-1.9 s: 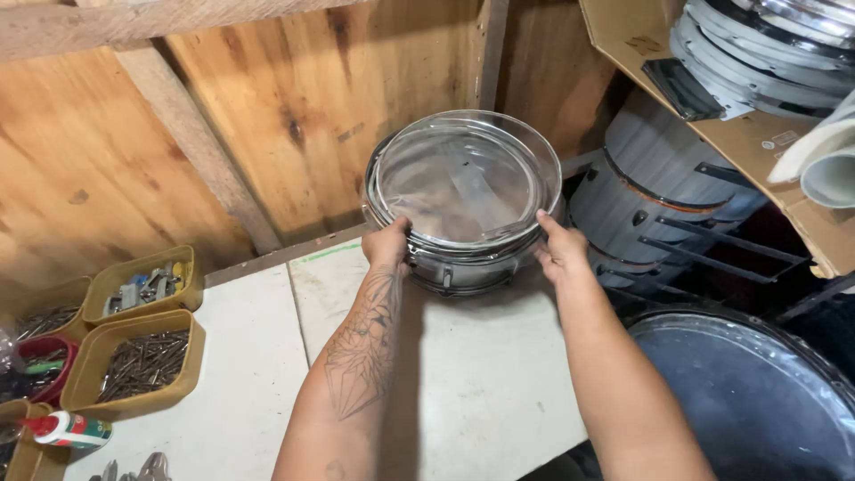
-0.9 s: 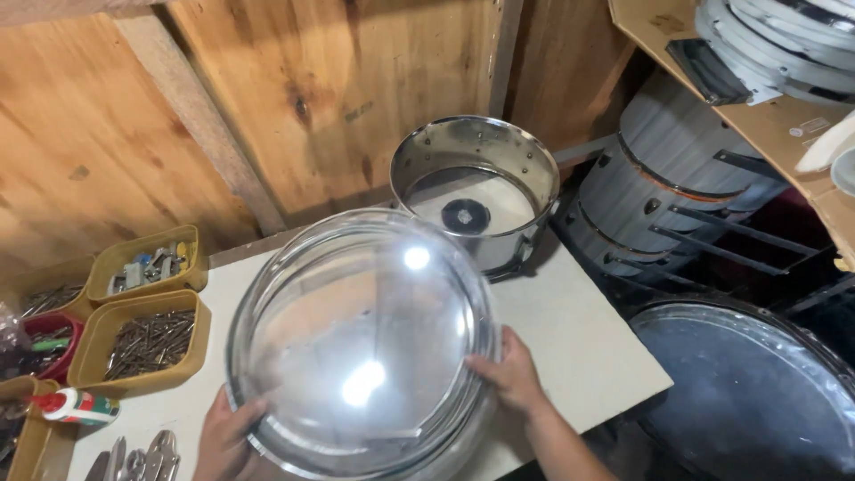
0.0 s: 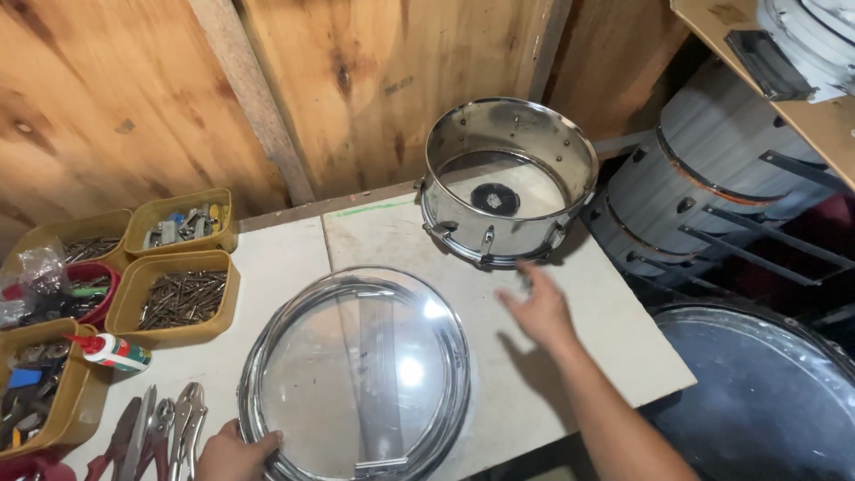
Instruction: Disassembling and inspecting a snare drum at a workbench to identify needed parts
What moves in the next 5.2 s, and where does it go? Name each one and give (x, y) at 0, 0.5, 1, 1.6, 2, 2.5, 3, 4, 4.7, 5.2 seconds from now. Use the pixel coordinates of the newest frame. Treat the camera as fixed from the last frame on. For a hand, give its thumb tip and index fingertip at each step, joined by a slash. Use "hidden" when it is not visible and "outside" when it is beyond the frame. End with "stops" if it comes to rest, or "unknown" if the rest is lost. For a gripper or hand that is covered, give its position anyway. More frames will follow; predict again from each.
chrome snare drum shell: (508, 184) (499, 186) (515, 213) (554, 230) (558, 246) (576, 268) (571, 282) (603, 287) (625, 299) (641, 329)
left hand: (279, 437)/(247, 436) (262, 435)/(232, 415) (282, 417)/(259, 392) (293, 412)/(273, 387) (295, 409)/(277, 383) (305, 419)/(289, 394) (302, 427)/(285, 402) (519, 299)/(481, 308) (483, 360)/(474, 346) (485, 377)/(481, 355)
right hand: (498, 291)/(520, 262) (476, 222)/(490, 209) (559, 200)/(591, 208) (650, 200)/(669, 207) (663, 240)/(682, 238) (667, 307)/(688, 300) (637, 347)/(663, 341) (680, 302)/(694, 306) (718, 366)/(727, 349) (732, 430)/(762, 409)

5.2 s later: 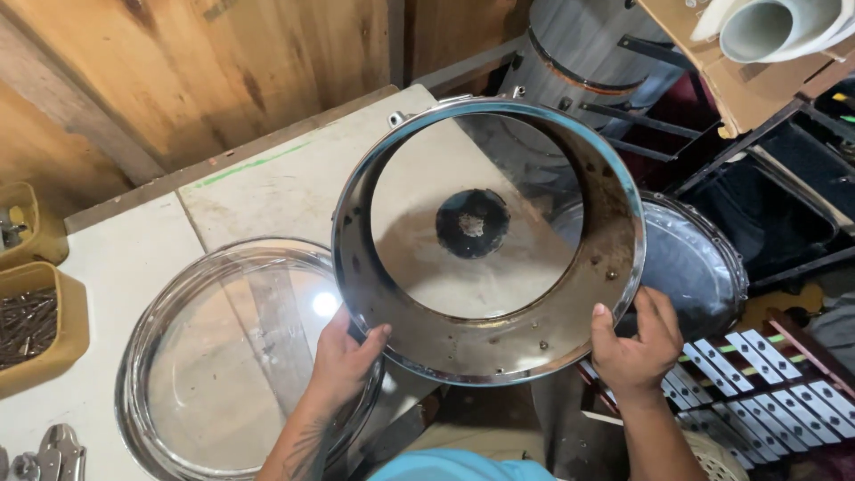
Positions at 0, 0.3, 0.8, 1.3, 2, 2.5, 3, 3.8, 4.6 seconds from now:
chrome snare drum shell: (488, 240) (501, 242) (500, 241) (475, 235) (441, 233) (443, 235) (450, 235) (462, 236) (484, 253)
left hand: (385, 323)/(379, 302) (392, 320)/(384, 285) (388, 317)/(379, 282) (373, 312)/(363, 288) (356, 314)/(352, 303) (357, 316)/(354, 304) (361, 317)/(359, 301) (364, 314)/(361, 300) (378, 343)/(367, 314)
right hand: (604, 308)/(625, 282) (610, 316)/(630, 304) (607, 318)/(630, 304) (585, 312)/(614, 282) (550, 295)/(590, 254) (552, 299)/(593, 259) (560, 304)/(602, 267) (570, 308)/(610, 272) (594, 335)/(638, 313)

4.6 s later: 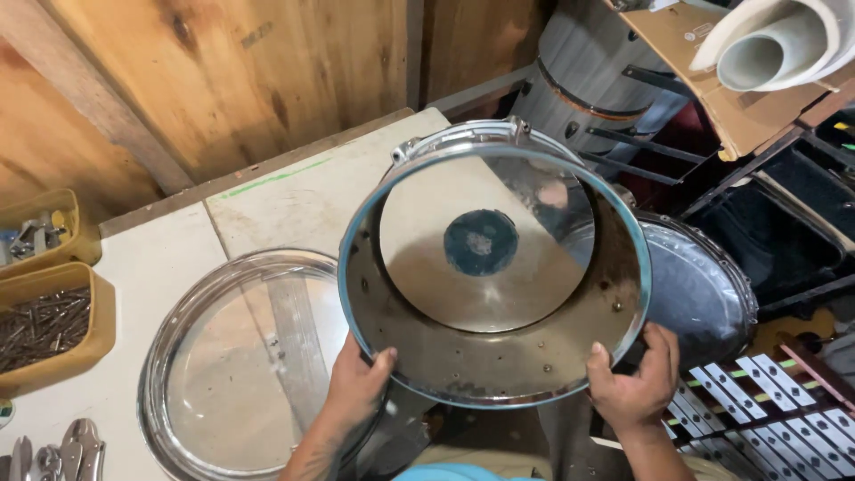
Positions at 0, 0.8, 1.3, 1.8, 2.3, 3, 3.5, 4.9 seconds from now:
chrome snare drum shell: (494, 265) (505, 287) (520, 288) stops
left hand: (390, 351)/(379, 323) (394, 385)/(373, 405) (401, 383)/(392, 360) (404, 384)/(394, 360) (403, 387)/(392, 361) (405, 388)/(394, 354) (403, 388)/(394, 364) (404, 387)/(398, 363)
right hand: (601, 346)/(644, 325) (608, 383)/(651, 381) (611, 384)/(659, 383) (611, 384)/(659, 384) (610, 387)/(657, 383) (611, 386)/(658, 383) (611, 387)/(658, 384) (610, 390)/(661, 376)

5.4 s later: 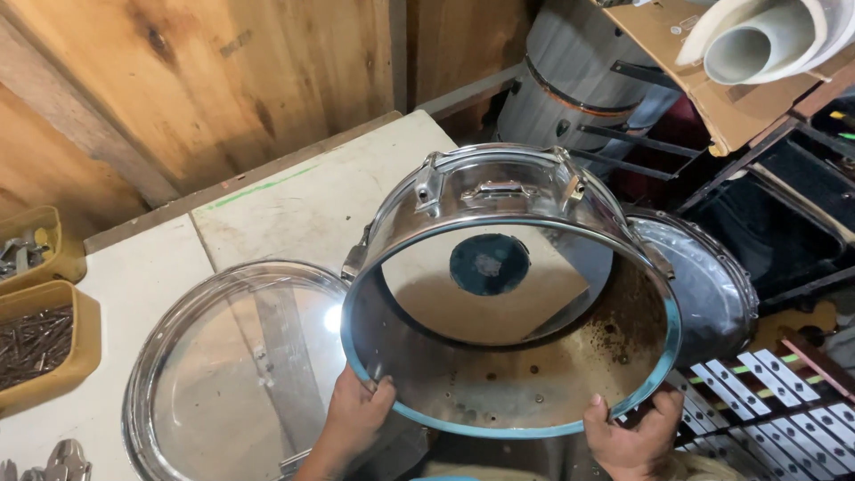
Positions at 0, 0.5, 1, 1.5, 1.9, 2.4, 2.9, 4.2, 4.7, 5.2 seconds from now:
chrome snare drum shell: (509, 290) (508, 292) (509, 305) (510, 309) (529, 306) (519, 281) (476, 273) (451, 261) (441, 262) (429, 237)
left hand: (387, 378)/(383, 365) (380, 371)/(373, 370) (370, 351)/(375, 343) (368, 309)/(384, 289) (371, 260)/(356, 244) (386, 318)/(365, 286) (435, 371)/(401, 340) (363, 310)/(377, 336) (344, 314)/(358, 337) (365, 300)/(370, 307)
right hand: (598, 401)/(651, 390) (619, 396)/(665, 359) (678, 341)/(674, 287) (634, 335)/(623, 307) (618, 211)/(644, 252) (540, 144)/(591, 211) (466, 123)/(460, 183) (559, 325)/(556, 315) (541, 304)/(546, 281) (531, 191)/(529, 183)

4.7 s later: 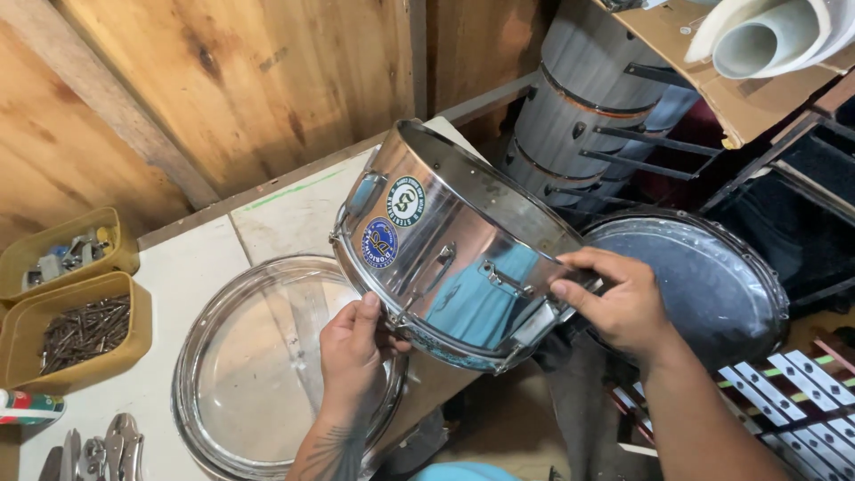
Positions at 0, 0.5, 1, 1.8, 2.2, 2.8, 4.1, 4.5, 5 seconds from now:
chrome snare drum shell: (461, 247) (450, 223) (455, 181) (460, 161) (463, 155) (462, 219) (505, 244) (502, 242) (505, 234)
left hand: (372, 295)/(385, 317) (392, 281)/(396, 288) (411, 234)/(410, 244) (430, 203)/(430, 225) (440, 184)/(445, 202) (420, 282)/(426, 286) (459, 363)/(457, 357) (327, 391)/(327, 374) (222, 435)/(181, 462)
right hand: (556, 286)/(561, 265) (544, 178)/(543, 172) (543, 113)/(539, 112) (547, 92)/(542, 93) (554, 82)/(549, 100) (575, 169)/(567, 192) (538, 319)/(552, 295) (537, 325)/(547, 307) (447, 400)/(445, 367)

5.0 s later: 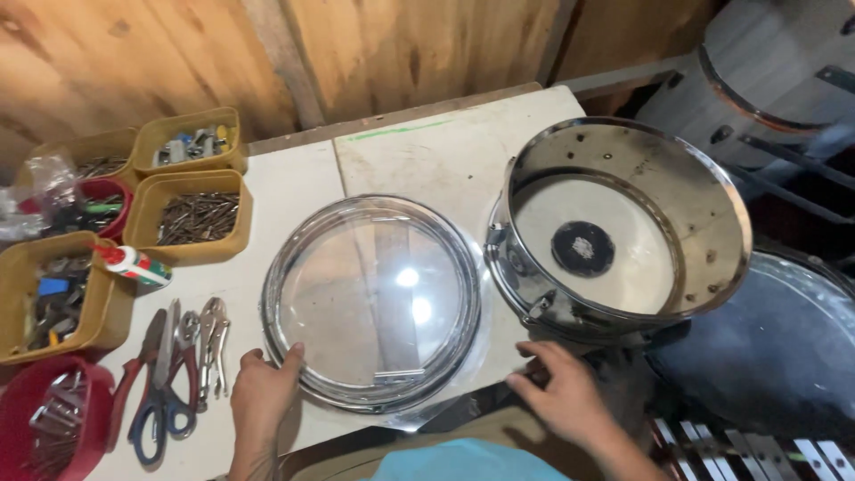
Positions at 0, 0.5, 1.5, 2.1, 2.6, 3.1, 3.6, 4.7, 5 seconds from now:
stack of chrome hoops and clear drumheads: (371, 303) (370, 307) (381, 302) (366, 272) (362, 196) (366, 279) (371, 290) (359, 262) (365, 194)
left hand: (297, 344)/(256, 356) (308, 340)/(275, 356) (311, 328)/(286, 329) (295, 302)/(265, 297) (313, 235)/(283, 245) (316, 341)/(280, 348) (321, 358)/(280, 369) (291, 305)/(264, 312) (310, 245)/(284, 248)
right hand: (511, 379)/(516, 346) (464, 365)/(476, 328) (467, 362)/(471, 337) (489, 369)/(489, 342) (518, 395)/(517, 374) (473, 372)/(486, 345) (486, 343)/(502, 331) (472, 356)/(472, 346) (482, 360)/(477, 363)

